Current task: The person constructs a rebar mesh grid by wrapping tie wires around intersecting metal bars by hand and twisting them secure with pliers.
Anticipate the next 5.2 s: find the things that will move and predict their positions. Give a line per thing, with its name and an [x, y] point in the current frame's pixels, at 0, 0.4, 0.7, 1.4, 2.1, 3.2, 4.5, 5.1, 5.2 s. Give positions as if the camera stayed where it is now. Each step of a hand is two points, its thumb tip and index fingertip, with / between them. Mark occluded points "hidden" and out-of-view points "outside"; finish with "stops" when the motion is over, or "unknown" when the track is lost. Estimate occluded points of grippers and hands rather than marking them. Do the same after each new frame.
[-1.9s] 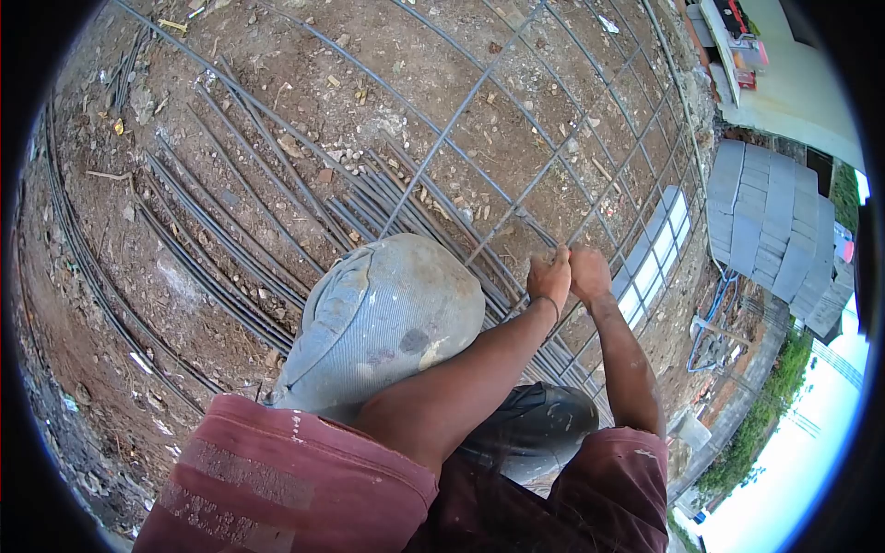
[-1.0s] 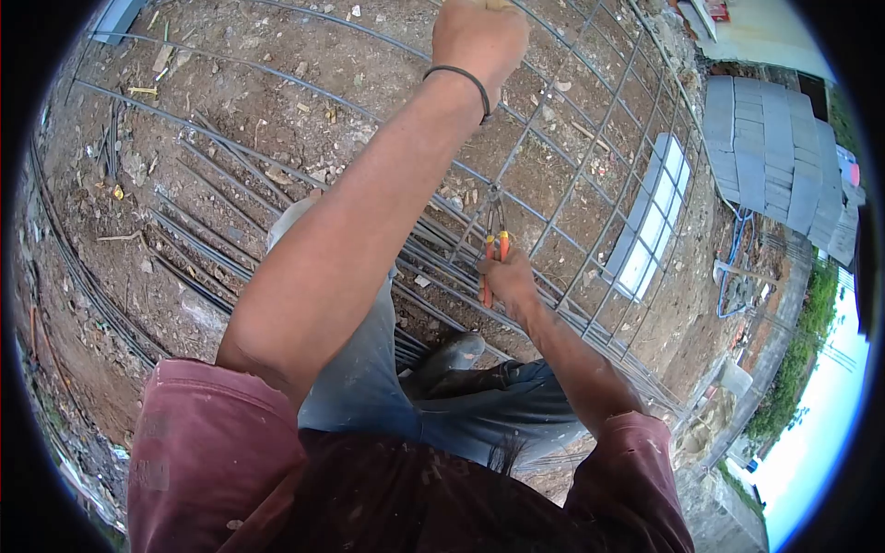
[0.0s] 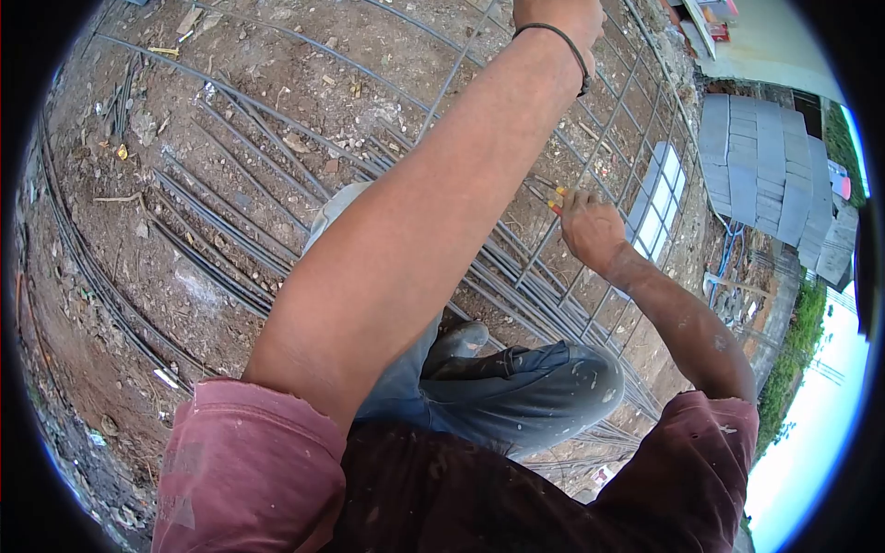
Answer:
pliers with orange and yellow handles: [559, 199] [561, 205] [562, 200] [559, 210] [560, 202] [549, 205] [588, 304] [613, 300] [610, 305]
left hand: [586, 0]/[596, 7] outside [586, 5]/[596, 8] [582, 5]/[597, 8] [590, 10]/[605, 16] [588, 20]/[602, 26] [575, 186]/[572, 202] [586, 218]/[587, 227] [592, 219]/[591, 226]
right hand: [564, 218]/[575, 204] [567, 193]/[569, 221] [570, 208]/[583, 206] [562, 205]/[571, 226] [560, 191]/[568, 216] [553, 218]/[559, 233] [596, 306]/[605, 307] [623, 299]/[636, 298] [630, 281]/[632, 275]

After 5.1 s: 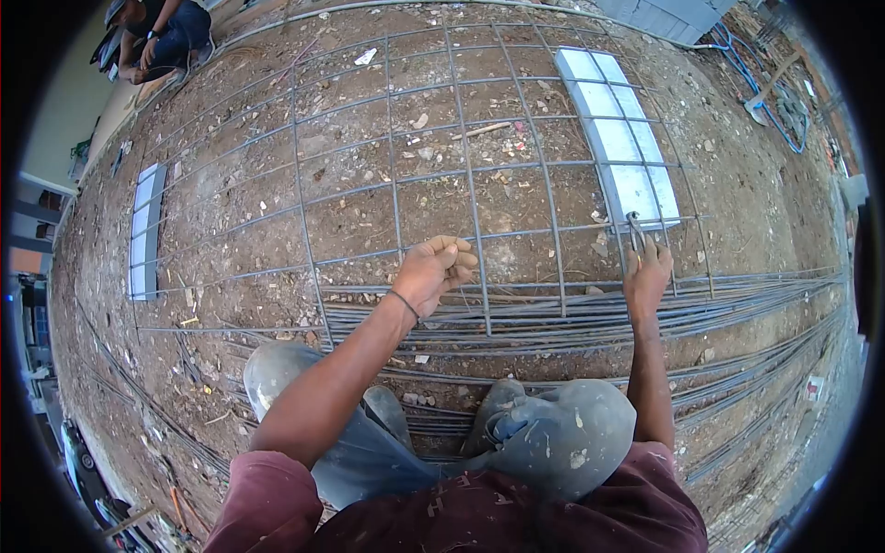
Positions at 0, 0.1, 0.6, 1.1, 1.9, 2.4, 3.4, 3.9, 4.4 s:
thin metal tie wire: hidden [471, 251] [465, 247] [480, 273] [478, 232] [473, 233] [476, 234] [482, 248] [480, 249]
left hand: [455, 241]/[468, 245] [463, 234]/[475, 238] [438, 223]/[448, 222] [469, 264]/[475, 262] [469, 231]/[475, 235] [470, 234]/[474, 237] [476, 232]/[480, 236] stops
right hand: [631, 251]/[646, 234] [592, 238]/[596, 226] [496, 296]/[486, 296] [478, 259]/[480, 261] [477, 204]/[482, 204] [464, 203]/[479, 210] [475, 219]/[478, 218] [492, 243]/[491, 238] [490, 239]/[489, 230]

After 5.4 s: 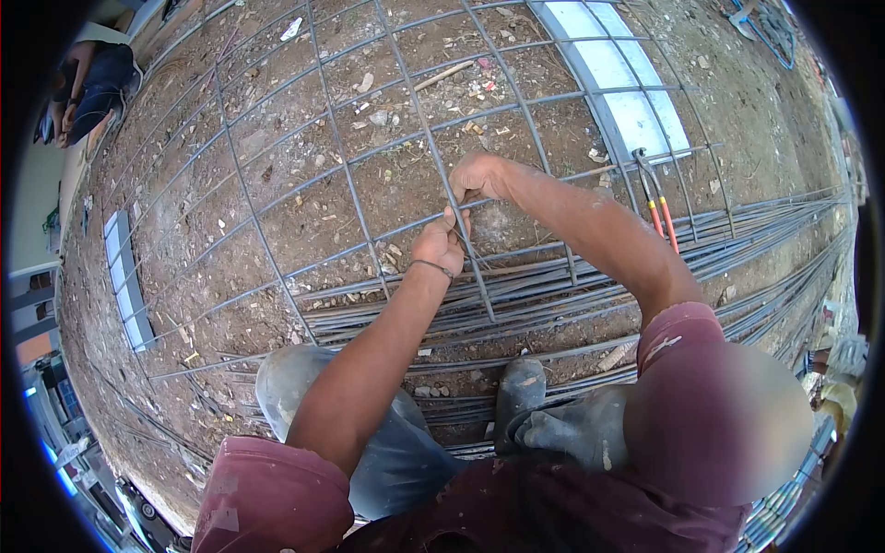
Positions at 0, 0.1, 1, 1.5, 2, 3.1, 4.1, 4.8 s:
pliers with orange and yellow handles: [657, 205] [657, 205] [657, 205] [657, 205] [657, 205] [657, 205] [515, 185] [479, 196]
thin metal tie wire: [462, 218] [460, 220] [458, 213] [461, 202] [466, 201] [454, 219] [447, 218] [425, 228]
left hand: [448, 204]/[455, 206] [448, 204]/[453, 204] [445, 208]/[451, 206] [466, 196]/[454, 207] [486, 177]/[468, 185] [427, 224]/[437, 227] [503, 210]/[508, 202] [510, 202]/[513, 194]
right hand: [450, 196]/[446, 192] [455, 190]/[450, 184] [476, 218]/[470, 184] [477, 230]/[475, 191] [471, 231]/[458, 212] [580, 167]/[589, 156] [524, 181]/[522, 166] [474, 193]/[485, 161]

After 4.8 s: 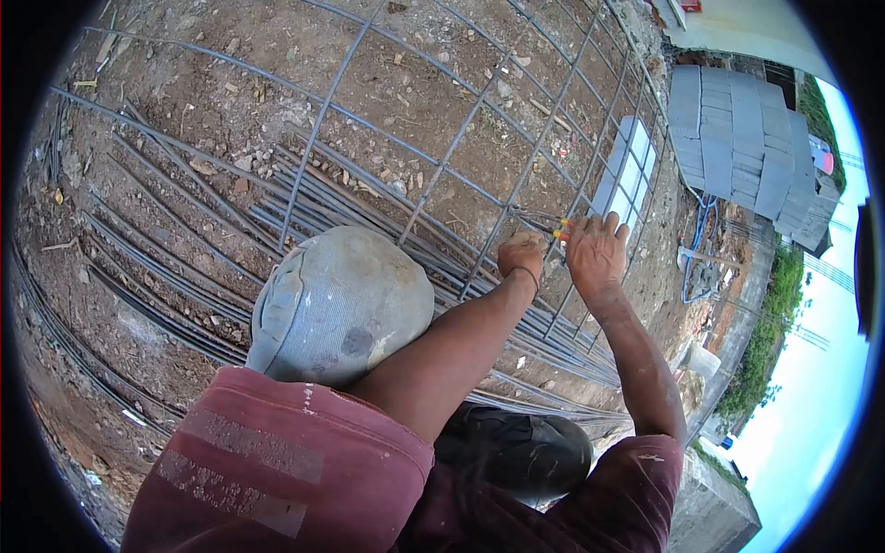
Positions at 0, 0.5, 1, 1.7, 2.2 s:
pliers with orange and yellow handles: [561, 231] [548, 257] [544, 262] [563, 241] [563, 233]
left hand: [534, 236]/[539, 233] [535, 214]/[524, 228] [532, 207]/[531, 219] [525, 205]/[533, 232] [541, 196]/[548, 208]
right hand: [568, 229]/[586, 221] [537, 275]/[549, 287] [533, 282]/[539, 282] [565, 224]/[572, 258] [573, 246]/[585, 245]

